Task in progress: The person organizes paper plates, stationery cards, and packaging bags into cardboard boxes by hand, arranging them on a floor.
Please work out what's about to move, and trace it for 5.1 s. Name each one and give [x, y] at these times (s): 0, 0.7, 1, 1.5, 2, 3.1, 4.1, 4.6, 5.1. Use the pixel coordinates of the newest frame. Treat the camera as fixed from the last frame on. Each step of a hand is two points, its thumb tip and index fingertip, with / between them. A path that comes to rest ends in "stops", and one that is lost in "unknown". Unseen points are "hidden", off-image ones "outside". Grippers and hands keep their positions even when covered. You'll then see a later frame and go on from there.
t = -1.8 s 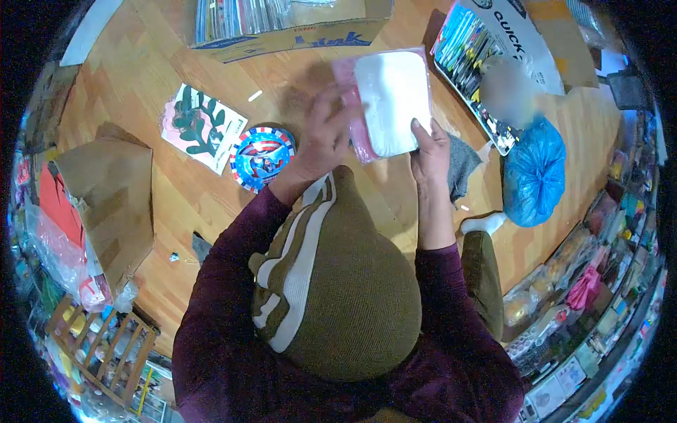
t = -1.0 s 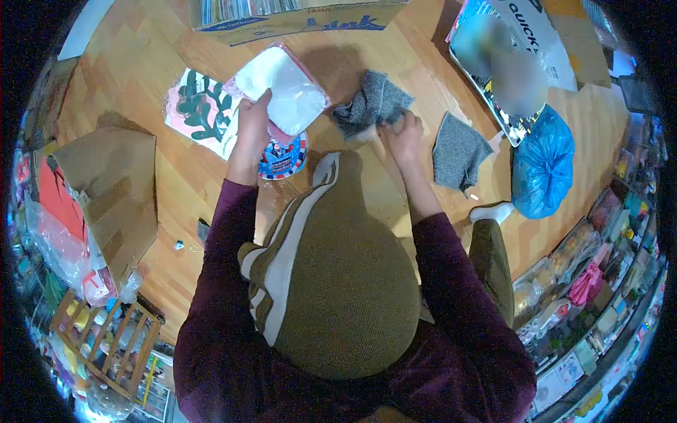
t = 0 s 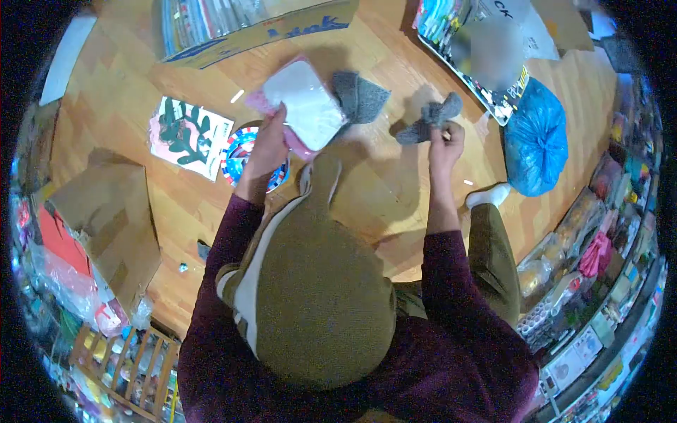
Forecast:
pink pack of square paper plates with white underside: [299, 106] [352, 107] [356, 96] [320, 96] [337, 120] [128, 206] outside outside outside
gray cleaning cloth: [432, 118] [319, 47] [183, 79] [42, 229] [87, 285] [503, 313] [463, 220] [412, 140] [395, 132]
left hand: [282, 130]/[283, 104] [314, 107]/[329, 109] [323, 86]/[330, 81] [297, 96]/[319, 79] [320, 138]/[329, 102] [113, 295]/[109, 265] outside outside outside
right hand: [432, 128]/[439, 126] [379, 62]/[378, 51] [353, 86]/[352, 79] [314, 123]/[316, 81] [330, 122]/[320, 88] [530, 217]/[527, 203] [450, 160]/[441, 159] [437, 137]/[431, 135] [421, 135]/[414, 136]

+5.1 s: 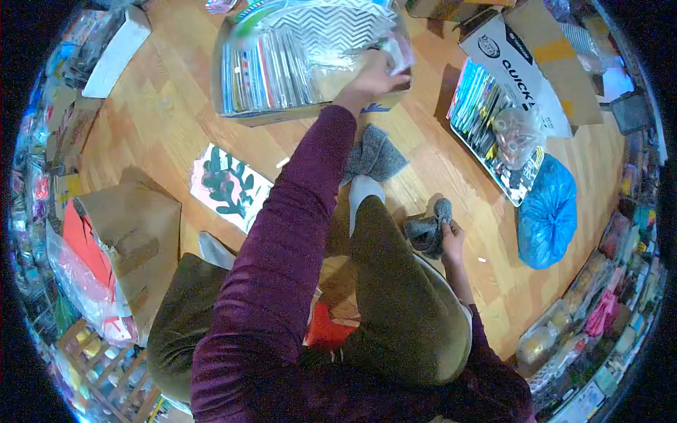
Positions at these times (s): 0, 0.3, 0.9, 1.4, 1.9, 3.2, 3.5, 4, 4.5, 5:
pink pack of square paper plates with white underside: [397, 53] [391, 67] [385, 68] [379, 70] [384, 74] stops
gray cleaning cloth: [427, 231] [431, 223] [427, 222] [430, 216] [420, 208] [402, 152] [407, 159] [415, 167] [442, 181] [409, 191]
stack of round blue party plates: [299, 228] [299, 228] [299, 228] [299, 228] [293, 226] [349, 151] [380, 163] [368, 141] [395, 164] [374, 176]
pack of Captain America paper plates: [299, 227] [299, 227] [299, 227] [299, 227] [293, 226] hidden hidden [363, 136] [397, 164] [376, 176]
left hand: [405, 75]/[391, 64] [399, 58]/[405, 76] [373, 96]/[379, 76] [368, 77]/[370, 63] [284, 235]/[268, 233] [357, 174]/[367, 164] [385, 192]/[389, 177] [364, 164]/[371, 157] [383, 173]/[367, 151] [352, 169]/[346, 151]
right hand: [444, 220]/[438, 220] [448, 210]/[443, 213] [441, 212]/[436, 214] [441, 208]/[437, 205] [433, 197]/[427, 198] [394, 185]/[393, 174] [417, 156]/[413, 132] [412, 178]/[407, 159] [431, 171]/[430, 152] [398, 178]/[399, 172]

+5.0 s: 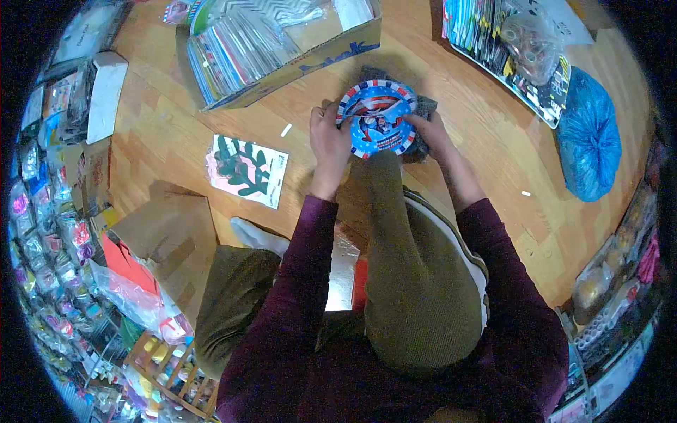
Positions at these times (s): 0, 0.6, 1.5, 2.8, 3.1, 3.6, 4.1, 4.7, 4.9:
gray cleaning cloth: [422, 127] [425, 125] [422, 136] [423, 138] [422, 138] [421, 138] [423, 137] [432, 122] [445, 112]
pack of Captain America paper plates: [378, 118] [374, 113] [288, 125] [314, 79] [305, 82] [311, 83] [379, 113] [386, 116] [390, 113]
left hand: [348, 119]/[336, 101] [346, 111]/[340, 103] [317, 114]/[333, 122] [301, 104]/[286, 91] [296, 108]/[278, 95] [299, 109]/[283, 103] [357, 124]/[333, 104] [365, 115]/[352, 107] [370, 116]/[354, 94]
right hand: [405, 115]/[407, 108] [421, 105]/[413, 109] [432, 108]/[421, 112] [429, 110]/[419, 114] [429, 109]/[420, 113] [430, 110]/[418, 113] [430, 110]/[418, 112] [412, 122]/[415, 113] [418, 118]/[425, 100]

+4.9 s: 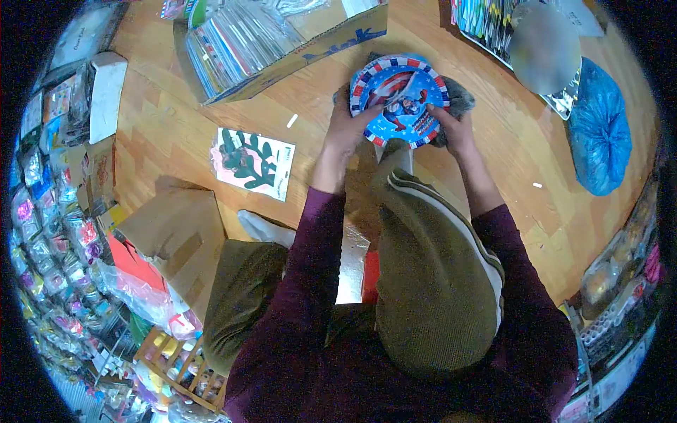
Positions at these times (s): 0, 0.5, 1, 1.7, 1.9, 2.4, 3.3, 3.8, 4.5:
gray cleaning cloth: [457, 100] [455, 88] [378, 109] [386, 83] [429, 56] [482, 66] [468, 60] [402, 60] [405, 56]
stack of round blue party plates: [400, 102] [388, 93] [399, 105] [383, 123] [388, 100] [384, 83] [356, 93] stops
pack of Captain America paper plates: [400, 102] [381, 91] [396, 104] [382, 126] [384, 101] [375, 83] [300, 121] [299, 134] [299, 134]
left hand: [380, 105]/[362, 83] [367, 94]/[359, 83] [369, 121]/[368, 112] [367, 105]/[357, 96] [366, 99]/[354, 92] [379, 84]/[346, 68] [313, 117]/[309, 110] [344, 105]/[333, 100] [367, 96]/[361, 95]
right hand: [429, 107]/[436, 88] [452, 72]/[449, 69] [386, 160]/[377, 126] [385, 114]/[379, 84] [431, 72]/[439, 60] [510, 64]/[508, 60] [472, 56]/[479, 42] [390, 98]/[395, 67] [390, 96]/[400, 65]

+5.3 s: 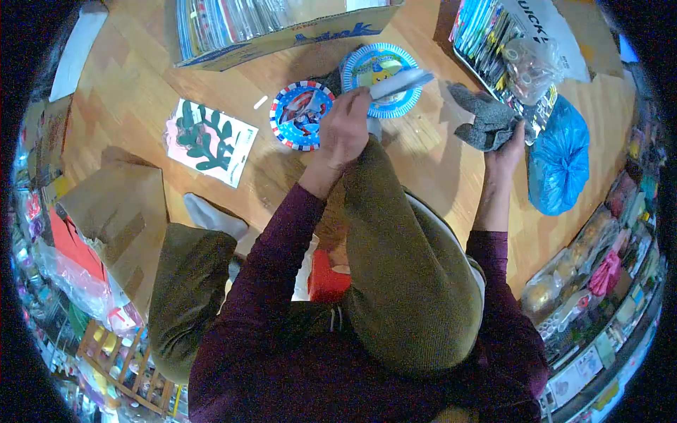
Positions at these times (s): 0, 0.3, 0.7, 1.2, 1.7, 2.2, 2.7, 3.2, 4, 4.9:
gray cleaning cloth: [484, 118] [461, 120] [467, 122] [436, 98] [438, 157] [450, 140] [463, 118] [437, 90] [448, 96] [403, 105]
stack of round blue party plates: [381, 79] [381, 79] [381, 79] [381, 79] [381, 79] [381, 79] [381, 79] [381, 79] [381, 79] [355, 109]
pack of Captain America paper plates: [396, 85] [384, 69] [378, 94] [421, 169] [307, 127] [301, 130] [301, 130] [304, 132] [385, 95] [345, 118]
left hand: [365, 109]/[369, 95] [358, 80]/[351, 64] [347, 79]/[340, 68] [389, 147]/[395, 138] [279, 125]/[265, 117] [380, 116]/[385, 85] [381, 125]/[384, 114] [282, 124]/[256, 113] [364, 80]/[332, 65] [338, 101]/[327, 83]
right hand: [521, 121]/[508, 107] [498, 117]/[484, 110] [505, 120]/[492, 113] [462, 106]/[446, 105] [472, 141]/[456, 135] [483, 131]/[469, 127] [496, 115]/[487, 110] [477, 93]/[473, 88] [478, 90]/[468, 89] [383, 155]/[389, 123]

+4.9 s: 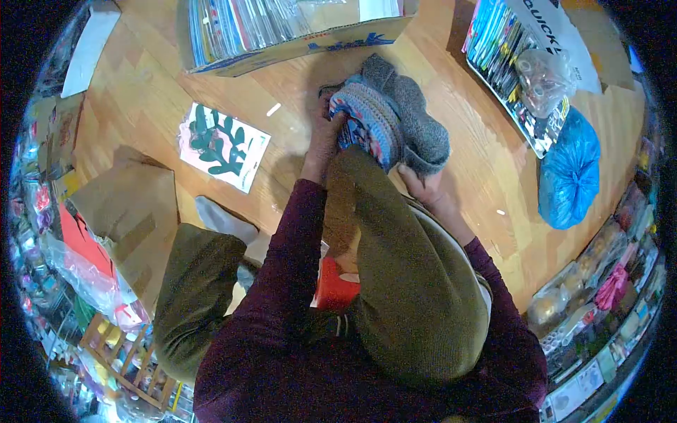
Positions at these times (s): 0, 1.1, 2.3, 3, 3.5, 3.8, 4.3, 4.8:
gray cleaning cloth: [415, 118] [472, 101] [362, 54] [358, 49] [410, 123] [488, 106] [509, 139] hidden
stack of round blue party plates: [366, 125] [313, 124] [364, 131] [358, 117] [353, 97] [398, 84] [446, 93] [453, 113]
pack of Captain America paper plates: [358, 129] hidden hidden hidden hidden hidden hidden [444, 116]
square blue first-birthday plate pack: hidden [407, 96] [427, 100] [427, 100] [427, 100] hidden hidden hidden
left hand: [350, 112]/[340, 93] [322, 114]/[352, 103] [364, 125]/[396, 122] [360, 115]/[395, 111] [343, 96]/[382, 87] [397, 73]/[448, 87] [443, 84]/[487, 120] [419, 88]/[407, 78]
right hand: [394, 168]/[401, 137] [445, 103]/[451, 86] [385, 106]/[386, 83] [375, 97]/[369, 67] [417, 150]/[411, 146] [527, 132]/[510, 110] [540, 149]/[528, 131] [505, 125]/[482, 106]

